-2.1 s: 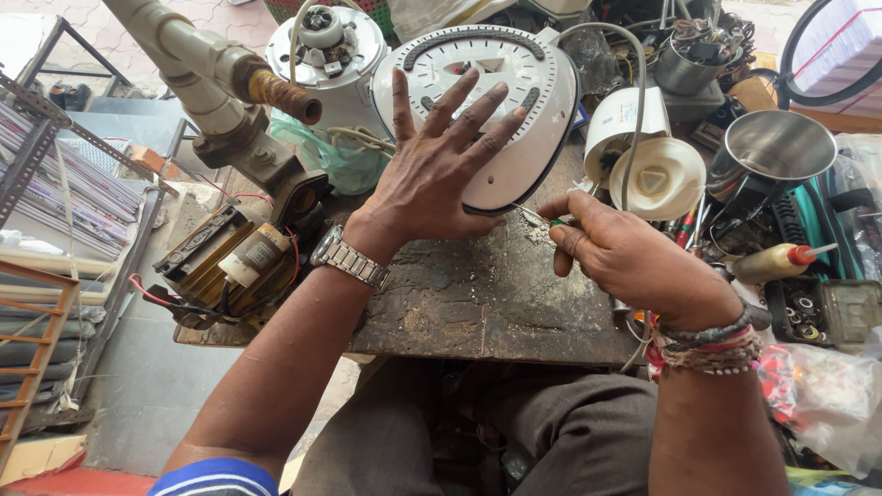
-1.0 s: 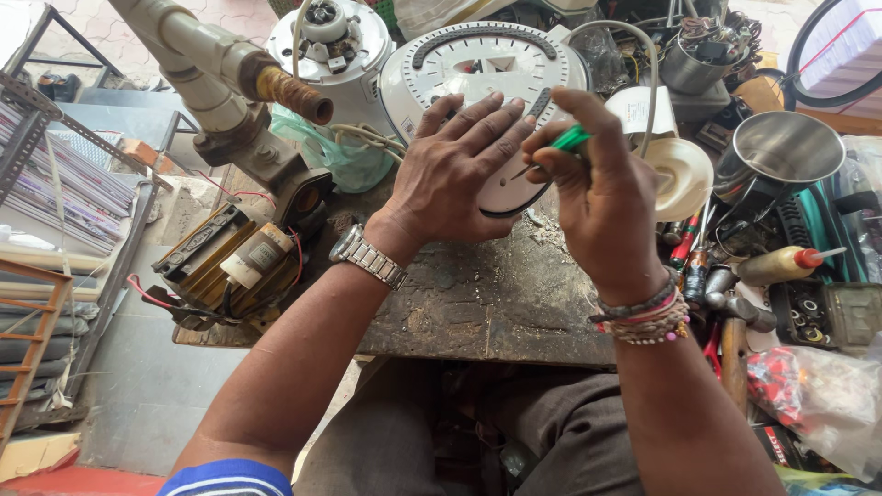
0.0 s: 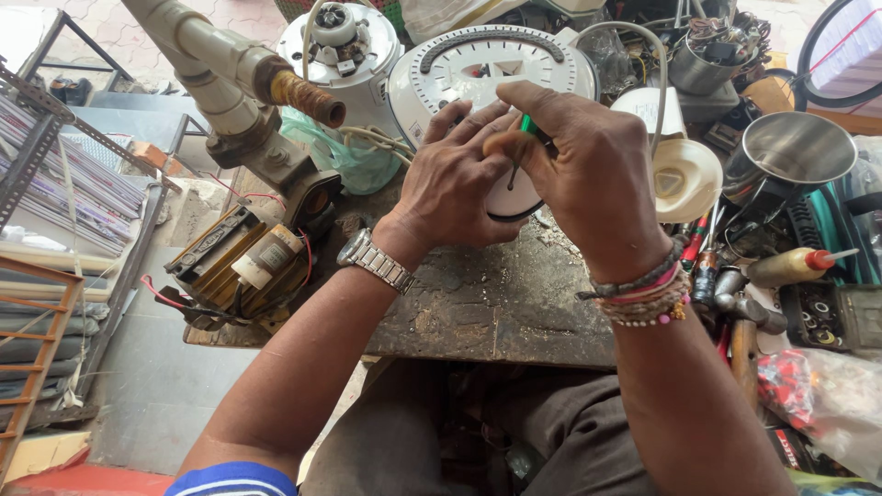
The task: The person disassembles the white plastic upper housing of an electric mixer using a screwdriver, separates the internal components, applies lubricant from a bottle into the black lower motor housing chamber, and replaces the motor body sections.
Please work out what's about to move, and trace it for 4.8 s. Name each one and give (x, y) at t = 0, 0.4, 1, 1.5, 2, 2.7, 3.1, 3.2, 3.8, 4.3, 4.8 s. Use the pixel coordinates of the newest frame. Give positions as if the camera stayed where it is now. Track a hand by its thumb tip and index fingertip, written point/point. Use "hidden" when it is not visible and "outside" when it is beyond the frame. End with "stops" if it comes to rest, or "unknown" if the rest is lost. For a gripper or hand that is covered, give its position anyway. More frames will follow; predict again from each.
small green-handled screwdriver: (524, 138) (521, 142) (524, 145) (518, 152) (523, 149) (522, 148) (522, 148) (522, 144) (587, 116) (617, 152) (601, 210)
left hand: (520, 221)/(518, 152) (520, 222)/(525, 143) (521, 221)/(528, 136) (518, 218)/(518, 152) (522, 220)/(530, 131) (519, 220)/(523, 139) (520, 218)/(530, 132) (521, 219)/(526, 133) (517, 229)/(529, 117) (509, 229)/(533, 121) (513, 230)/(537, 118)
right hand: (494, 130)/(502, 78) (506, 130)/(492, 103) (515, 130)/(494, 98) (515, 138)/(495, 119) (522, 134)/(501, 99) (523, 140)/(503, 104) (519, 132)/(508, 108) (514, 126)/(510, 97) (587, 81)/(600, 55) (612, 138)/(619, 121) (612, 230)/(615, 231)

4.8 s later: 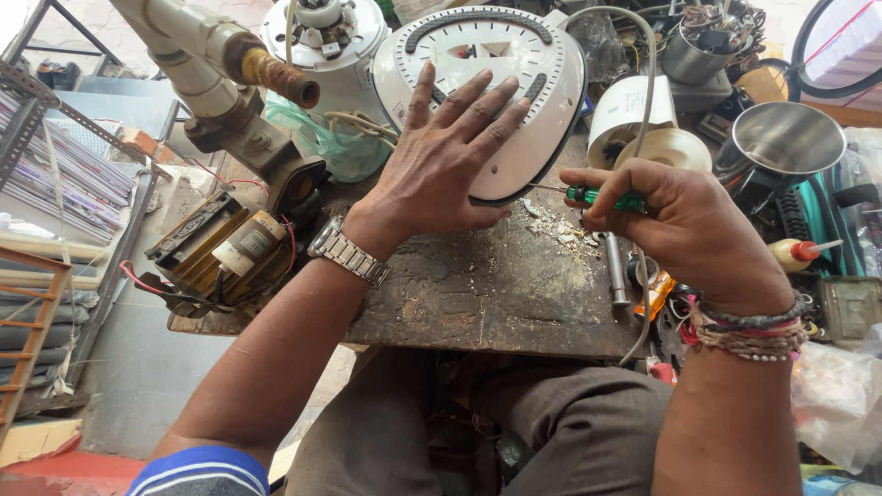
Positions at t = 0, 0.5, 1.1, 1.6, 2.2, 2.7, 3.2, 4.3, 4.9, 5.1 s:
black and white mixer body: (482, 99) (484, 101) (462, 92) (465, 88) (480, 224) (494, 225) (492, 228) (481, 129) (512, 214) (478, 225)
small green-handled screwdriver: (587, 196) (681, 142) (657, 138) (615, 151) (612, 187) (621, 191) (611, 194) (610, 193) (574, 268) (555, 272)
left hand: (500, 217)/(524, 102) (508, 213)/(521, 105) (519, 177)/(492, 78) (442, 60)/(353, 6) (439, 255)/(403, 184) (456, 256)/(417, 194) (454, 236)/(421, 181) (436, 217)/(412, 164) (425, 302)/(422, 256) (433, 326)/(398, 229)
right hand: (597, 217)/(600, 217) (684, 131)/(722, 90) (634, 140)/(656, 99) (602, 127)/(584, 139) (571, 207)/(568, 198) (571, 206)/(574, 215) (582, 190)/(595, 223) (580, 187)/(570, 150) (555, 285)/(567, 278) (545, 293)/(560, 299)

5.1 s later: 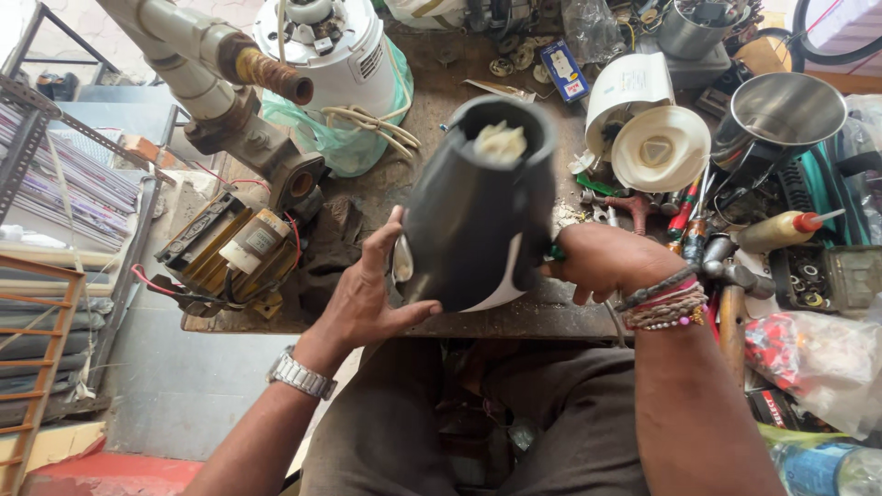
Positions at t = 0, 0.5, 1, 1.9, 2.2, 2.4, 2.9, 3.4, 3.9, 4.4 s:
black and white mixer body: (477, 209) (473, 225) (487, 229) (500, 238) (487, 231) (487, 224) (489, 229) stops
small green-handled screwdriver: (555, 252) (704, 126) (646, 153) (689, 137) (680, 137) (617, 164) (604, 173) (608, 170) (614, 168) (623, 148)
left hand: (436, 312)/(396, 217) (442, 308)/(391, 205) (509, 252)/(461, 174) (517, 276)/(531, 179) (514, 218)/(462, 146) (558, 180)/(501, 117) (519, 221)/(474, 164) (521, 224)/(498, 144) (528, 227)/(491, 139) (528, 228)/(486, 137)
right hand: (547, 273)/(562, 279) (662, 107)/(652, 84) (607, 121)/(589, 125) (673, 100)/(638, 110) (644, 108)/(621, 118) (598, 144)/(589, 140) (569, 171)/(571, 159) (574, 170)/(576, 164) (584, 166)/(585, 161) (601, 147)/(601, 140)

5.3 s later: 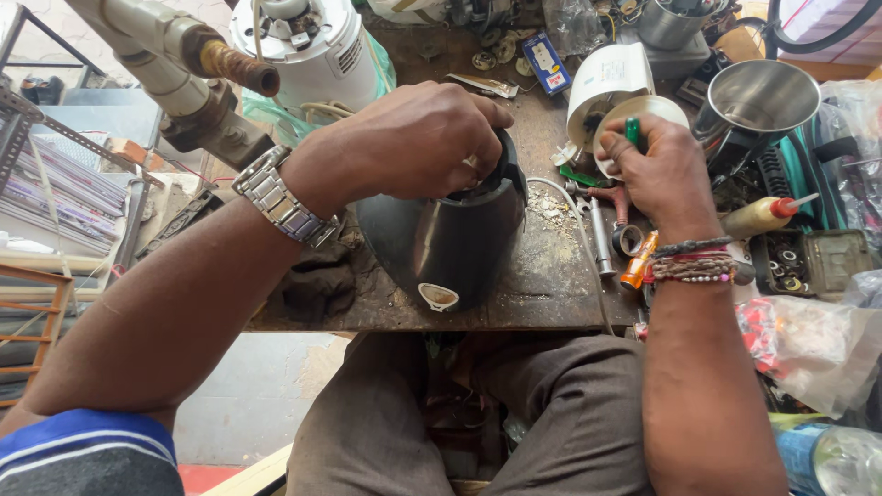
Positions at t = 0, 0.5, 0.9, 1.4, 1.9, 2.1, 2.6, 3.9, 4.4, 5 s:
black and white mixer body: (455, 231) (460, 227) (451, 225) (458, 226) (459, 222) (452, 231) (448, 229) (444, 235) (433, 236) (438, 240)
small green-handled screwdriver: (631, 134) hidden hidden hidden (616, 223) stops
long red and yellow screwdriver: hidden hidden (673, 181) (673, 181) (673, 181) hidden hidden (597, 171) (607, 257) (584, 161)
left hand: (463, 176)/(481, 175) (471, 171)/(476, 172) (455, 119)/(451, 116) (499, 226)/(477, 145) (499, 212)/(444, 153) (500, 216)/(454, 134) (500, 216)/(447, 150) (486, 228)/(463, 141) (481, 219)/(452, 139) (481, 225)/(444, 148)
right hand: (604, 140)/(606, 141) (589, 180)/(602, 180) (591, 173)/(589, 172) (577, 177)/(574, 172) (658, 206)/(665, 205) (650, 212)/(670, 201) (621, 188)/(672, 167) (646, 192)/(647, 171) (656, 314)/(650, 262) (653, 177)/(652, 149)

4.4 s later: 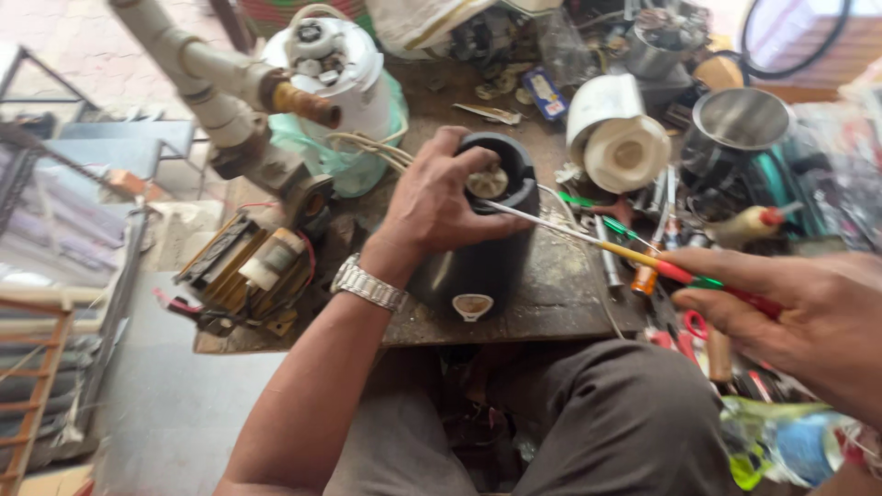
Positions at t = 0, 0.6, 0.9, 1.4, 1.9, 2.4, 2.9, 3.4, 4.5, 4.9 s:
long red and yellow screwdriver: (634, 256) (610, 174) (612, 173) (616, 265) (605, 188) (543, 269) (624, 196) (606, 191) (604, 215) (607, 286)
left hand: (525, 225)/(495, 157) (524, 230)/(488, 165) (525, 230)/(489, 167) (528, 234)/(486, 168) (525, 231)/(474, 166) (528, 228)/(485, 159) (527, 227)/(492, 143) (529, 228)/(485, 160) (530, 231)/(485, 176) (531, 234)/(482, 175)
right hand: (687, 299)/(677, 256) (680, 183)/(676, 161) (671, 181)/(669, 159) (653, 332)/(656, 280) (645, 213)/(641, 187) (580, 345)/(568, 281) (661, 223)/(645, 190) (634, 216)/(617, 180) (641, 239)/(627, 202) (642, 356)/(635, 302)

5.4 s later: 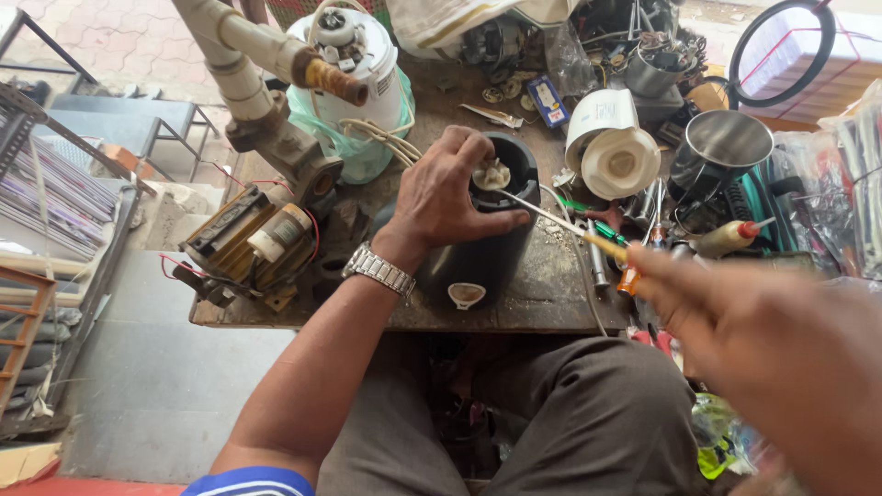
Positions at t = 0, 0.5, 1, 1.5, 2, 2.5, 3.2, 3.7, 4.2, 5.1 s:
long red and yellow screwdriver: (609, 248) (597, 187) (611, 217) (599, 199) (600, 262) (597, 203) (604, 220) (540, 241) (608, 222) (595, 193)
left hand: (521, 223)/(482, 166) (522, 219)/(489, 152) (523, 221)/(490, 162) (524, 221)/(486, 162) (526, 226)/(484, 168) (524, 220)/(478, 157) (518, 223)/(484, 164) (519, 217)/(490, 151) (526, 217)/(486, 140) (518, 221)/(490, 166)
right hand: (646, 294)/(642, 260) (641, 210)/(638, 182) (663, 257)/(651, 223) (624, 222)/(626, 192) (629, 309)/(633, 267) (635, 236)/(642, 207) (638, 254)/(633, 230) (580, 294)/(553, 232) (663, 262)/(647, 228) (636, 222)/(632, 196)

